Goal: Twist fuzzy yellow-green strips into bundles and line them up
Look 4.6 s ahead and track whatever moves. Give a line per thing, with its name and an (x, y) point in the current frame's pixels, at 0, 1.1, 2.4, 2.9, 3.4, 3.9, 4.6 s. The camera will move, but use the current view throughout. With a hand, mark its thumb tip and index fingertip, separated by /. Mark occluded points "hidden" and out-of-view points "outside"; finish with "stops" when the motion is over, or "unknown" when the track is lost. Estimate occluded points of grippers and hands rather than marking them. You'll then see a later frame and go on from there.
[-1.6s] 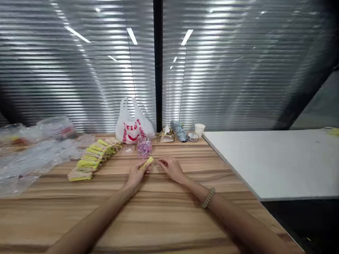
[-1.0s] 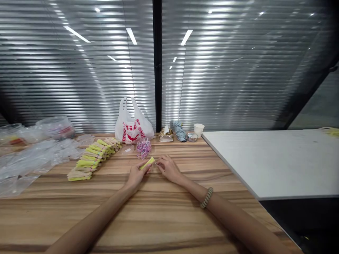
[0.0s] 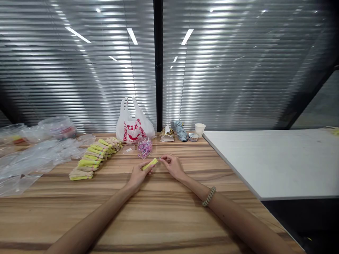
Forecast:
right hand: (161, 159)/(160, 160) (163, 163)/(159, 163) (157, 165)/(155, 165) (157, 165)/(153, 161) (156, 164)/(154, 169) (156, 163)/(157, 171) (158, 162)/(156, 169)

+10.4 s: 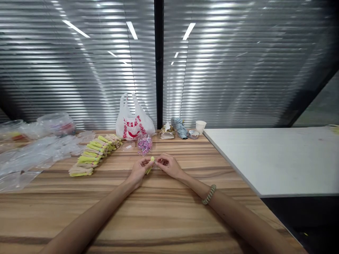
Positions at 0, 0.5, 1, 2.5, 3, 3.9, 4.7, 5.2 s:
right hand: (156, 163)/(156, 164) (154, 164)/(156, 166) (156, 164)/(155, 163) (157, 162)/(159, 162) (157, 160)/(160, 161) (156, 160)/(159, 162) (155, 166)/(153, 168) (155, 165)/(149, 162)

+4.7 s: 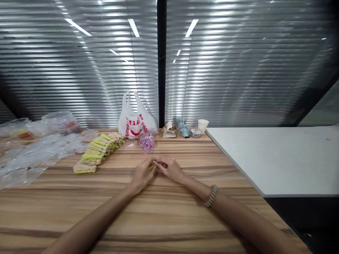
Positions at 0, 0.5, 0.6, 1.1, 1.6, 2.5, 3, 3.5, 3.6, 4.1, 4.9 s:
fuzzy yellow-green strip bundle: (154, 164) (151, 159) (150, 158) (152, 162) (153, 160) (153, 159) (155, 158) (155, 158) (155, 157) (158, 158) (157, 161)
left hand: (155, 166)/(158, 161) (153, 159)/(153, 155) (153, 159)/(154, 154) (156, 160)/(156, 156) (155, 159)/(156, 154) (157, 161)/(157, 154) (155, 160)/(158, 155) (157, 161)/(158, 155) (156, 160)/(155, 154) (156, 162)/(156, 159) (156, 162)/(160, 158)
right hand: (157, 164)/(154, 165) (157, 163)/(151, 159) (157, 162)/(152, 157) (158, 162)/(153, 157) (159, 159)/(155, 156) (159, 158)/(157, 156) (159, 156)/(159, 157) (160, 155)/(159, 156) (161, 154)/(160, 156) (162, 152)/(163, 157) (161, 154)/(163, 160)

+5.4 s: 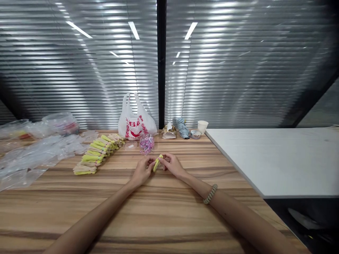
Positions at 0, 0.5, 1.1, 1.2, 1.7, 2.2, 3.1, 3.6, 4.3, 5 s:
right hand: (159, 159)/(159, 158) (158, 159)/(161, 162) (159, 159)/(161, 162) (159, 159)/(161, 162) (158, 160)/(161, 162) (163, 154)/(164, 157) stops

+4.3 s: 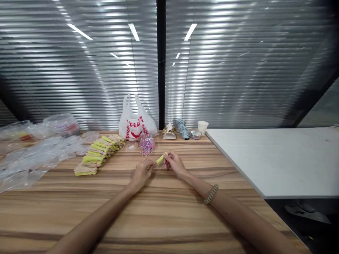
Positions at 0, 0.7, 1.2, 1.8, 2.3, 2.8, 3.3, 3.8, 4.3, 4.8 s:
left hand: (155, 165)/(158, 167) (157, 165)/(162, 162) (153, 165)/(157, 168) (155, 164)/(158, 158) (154, 160)/(157, 157) (155, 162)/(157, 157) (153, 161)/(155, 159) stops

